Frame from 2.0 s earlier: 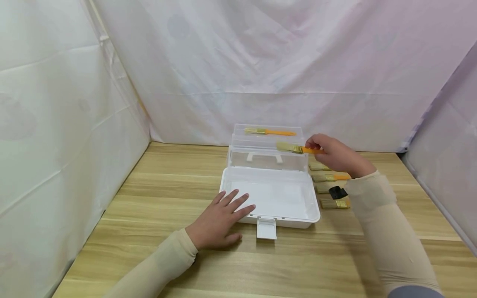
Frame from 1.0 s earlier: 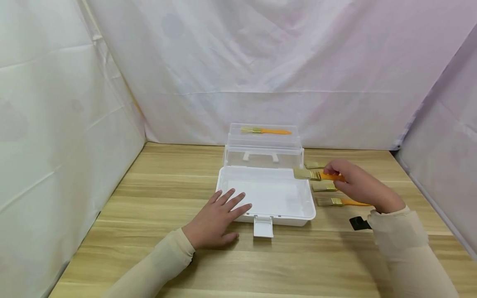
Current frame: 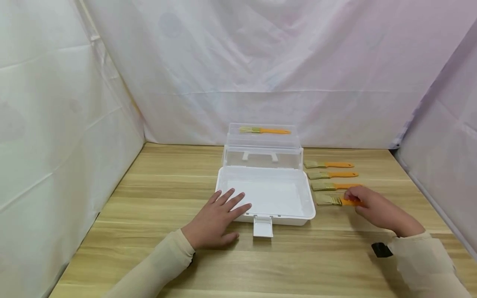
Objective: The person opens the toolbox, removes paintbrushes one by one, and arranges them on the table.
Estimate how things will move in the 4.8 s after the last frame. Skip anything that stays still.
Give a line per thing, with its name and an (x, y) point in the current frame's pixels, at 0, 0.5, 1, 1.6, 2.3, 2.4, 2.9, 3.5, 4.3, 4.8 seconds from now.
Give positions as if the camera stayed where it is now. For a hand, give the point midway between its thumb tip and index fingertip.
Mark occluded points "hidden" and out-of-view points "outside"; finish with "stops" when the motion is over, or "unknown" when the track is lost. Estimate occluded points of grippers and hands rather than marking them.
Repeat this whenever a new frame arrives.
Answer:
orange-handled paintbrush: (342, 201) (347, 212) (348, 216) stops
right hand: (354, 205) (359, 214) (359, 218) (359, 218) (358, 210) (357, 208) (352, 192) (346, 168) (321, 152) (312, 147)

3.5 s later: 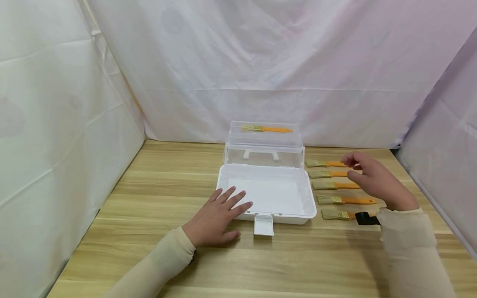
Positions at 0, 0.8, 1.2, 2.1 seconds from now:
right hand: (348, 167) (323, 151) (314, 146) (295, 131)

